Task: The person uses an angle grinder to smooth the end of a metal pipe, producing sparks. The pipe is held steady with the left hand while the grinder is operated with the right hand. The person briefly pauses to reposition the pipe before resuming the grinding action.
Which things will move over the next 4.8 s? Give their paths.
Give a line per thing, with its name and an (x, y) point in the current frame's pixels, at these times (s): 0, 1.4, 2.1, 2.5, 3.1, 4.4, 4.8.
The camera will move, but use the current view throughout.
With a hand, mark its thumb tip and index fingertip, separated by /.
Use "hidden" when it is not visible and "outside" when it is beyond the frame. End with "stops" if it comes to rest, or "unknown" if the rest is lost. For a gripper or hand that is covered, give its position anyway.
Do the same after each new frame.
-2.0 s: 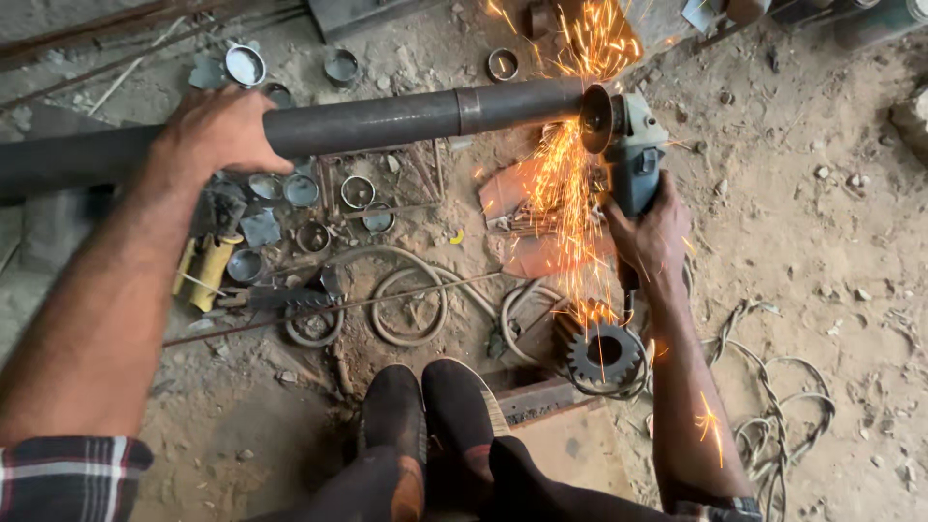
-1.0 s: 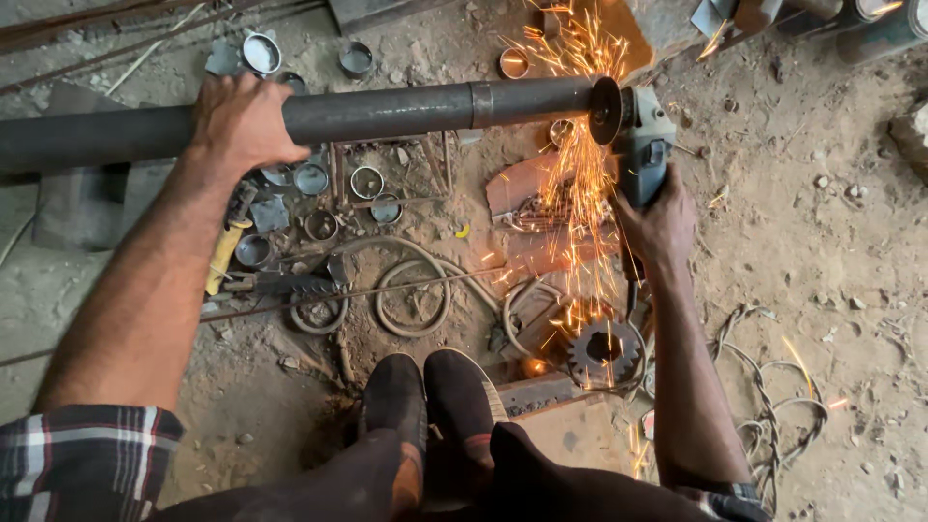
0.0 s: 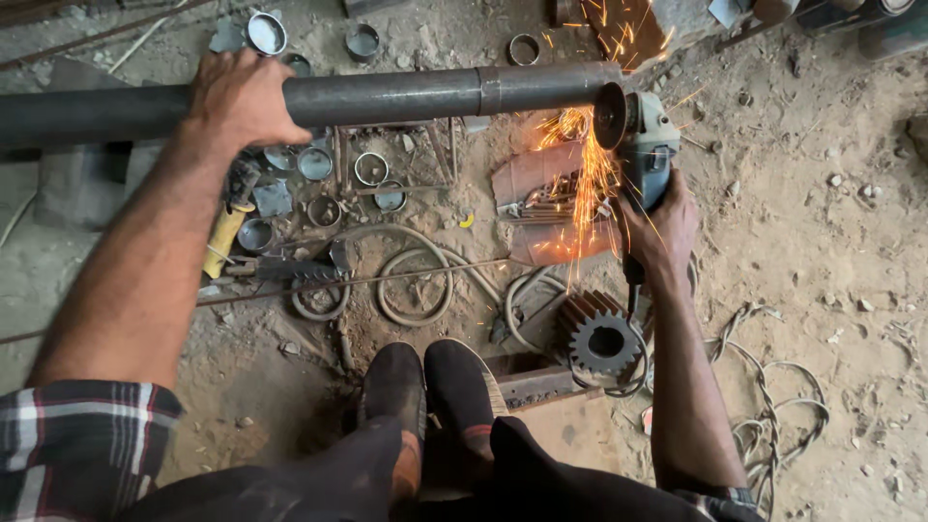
angle grinder: (645, 161) (648, 153) (646, 152) (643, 156) (648, 147) (663, 172) (640, 155)
left hand: (304, 140)/(290, 85) (311, 135)/(293, 74) (310, 130)/(289, 83) (309, 128)/(289, 86) (311, 131)/(289, 80) (310, 121)/(281, 85) (311, 123)/(283, 86)
right hand: (613, 193)/(665, 169) (619, 192)/(657, 175) (618, 188)/(658, 170) (618, 189)/(654, 171) (618, 181)/(659, 162) (633, 209)/(665, 192) (608, 195)/(660, 172)

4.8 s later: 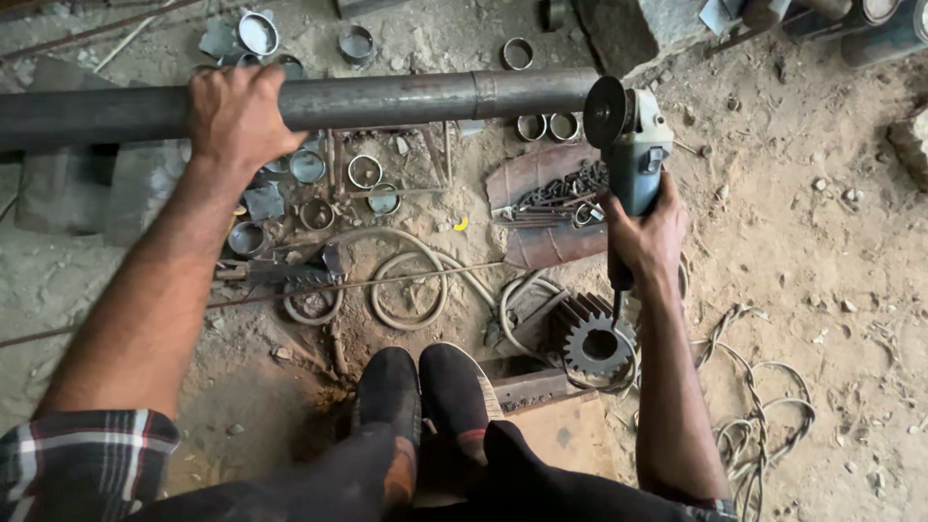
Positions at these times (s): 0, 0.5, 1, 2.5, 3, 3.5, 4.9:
angle grinder: (634, 160) (627, 158) (621, 166) (613, 172) (620, 166) (630, 163) (631, 159)
long gray metal pipe: (302, 106) (300, 106) (324, 112) (311, 113) (293, 112) (286, 111) (286, 109)
left hand: (303, 126)/(274, 88) (303, 129)/(273, 81) (306, 133)/(282, 87) (301, 139)/(276, 87) (304, 132)/(282, 89) (301, 148)/(282, 68) (298, 142)/(290, 93)
right hand: (602, 199)/(653, 176) (597, 199)/(642, 179) (599, 200)/(652, 163) (582, 203)/(618, 194) (590, 200)/(632, 181) (601, 198)/(638, 169) (601, 194)/(643, 171)

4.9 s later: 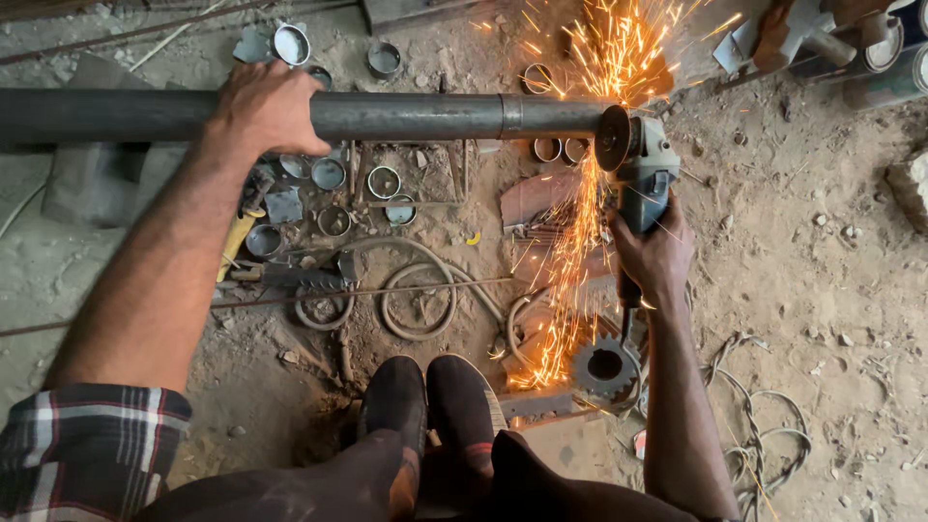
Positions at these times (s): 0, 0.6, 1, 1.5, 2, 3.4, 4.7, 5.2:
angle grinder: (642, 184) (643, 182) (644, 181) (644, 178) (643, 174) (642, 183) (619, 182) (617, 214)
long gray metal pipe: (310, 116) (311, 116) (310, 116) (311, 115) (309, 114) (321, 113) (348, 120) (369, 117)
right hand: (613, 216)/(653, 197) (616, 214)/(660, 200) (615, 214)/(654, 196) (615, 215)/(651, 196) (616, 209)/(654, 195) (615, 219)/(664, 194) (603, 212)/(652, 176) (593, 248)/(641, 243)

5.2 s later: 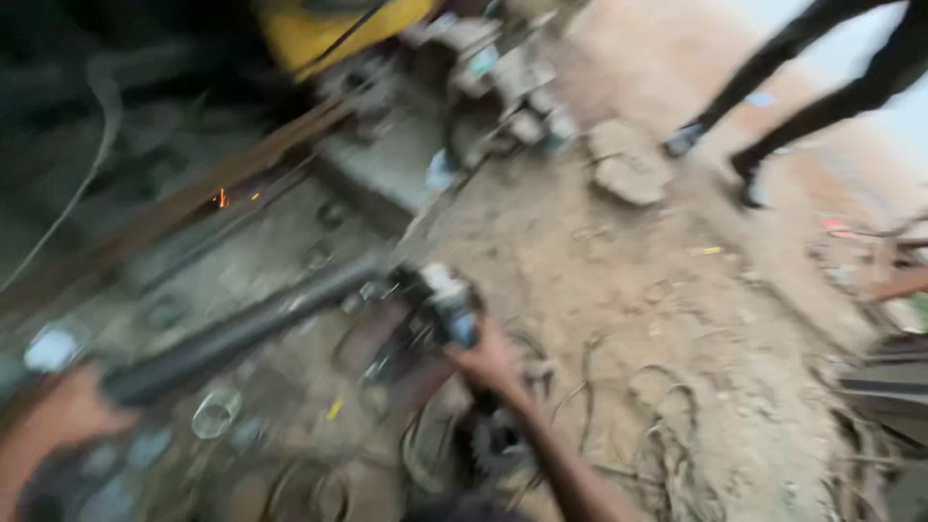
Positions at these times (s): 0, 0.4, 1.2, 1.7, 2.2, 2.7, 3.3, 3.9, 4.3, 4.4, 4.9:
angle grinder: (451, 312) (502, 307) (442, 290) (440, 287) (454, 302) (456, 294) (444, 300) stops
long gray metal pipe: (181, 362) (104, 403) (107, 402) (93, 411) (110, 405) stops
left hand: (153, 415)/(125, 378) (148, 423)/(117, 389) (145, 426)/(116, 388) (153, 426)/(117, 391) (151, 423)/(118, 389) (156, 418)/(114, 351) (146, 428)/(121, 387) stops
right hand: (449, 349)/(484, 321) (488, 337)/(503, 320) (435, 325)/(456, 301) (435, 322)/(456, 289) (447, 337)/(467, 308) (445, 325)/(465, 298) (437, 334)/(457, 312) stops

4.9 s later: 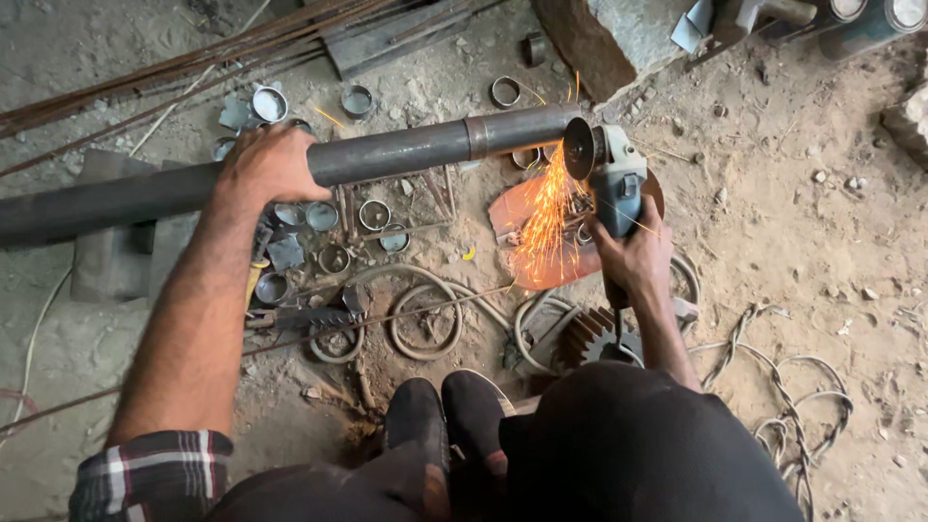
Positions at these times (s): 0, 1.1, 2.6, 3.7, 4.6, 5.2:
angle grinder: (616, 188) (618, 187) (618, 182) (619, 177) stops
right hand: (590, 221)/(626, 210) (594, 221)/(631, 209) (593, 219)/(631, 204) (593, 214)/(636, 187) (596, 207)/(642, 170) (598, 208)/(636, 180)

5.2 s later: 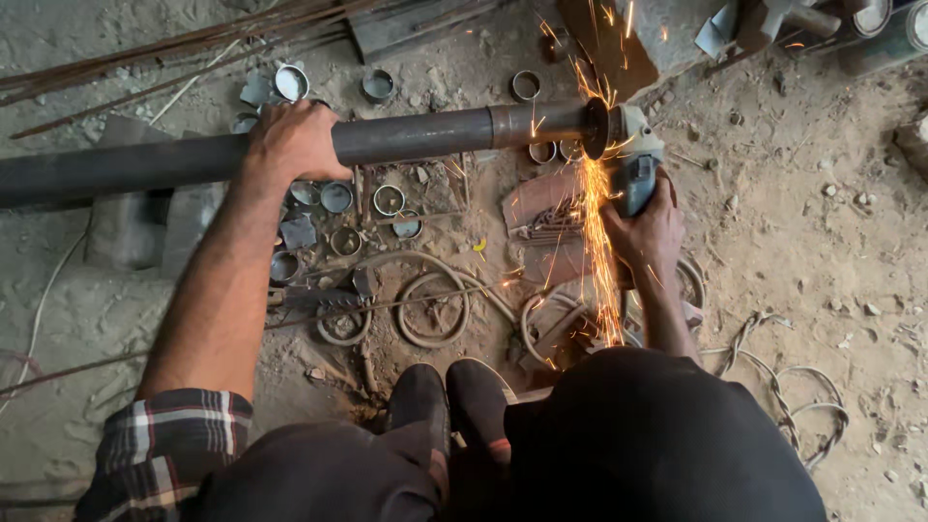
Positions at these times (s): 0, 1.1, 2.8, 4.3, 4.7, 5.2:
angle grinder: (631, 170) (636, 192) (603, 171) (635, 175) stops
long gray metal pipe: (307, 148) (325, 145) (364, 132) (308, 146) stops
left hand: (342, 174)/(328, 136) (335, 174)/(324, 105) (311, 176)/(299, 139) (334, 176)/(324, 137) (333, 172)/(325, 135) (334, 169)/(329, 128)
right hand: (609, 206)/(649, 181) (609, 226)/(650, 208) (584, 223)/(615, 195) (608, 211)/(659, 172) stops

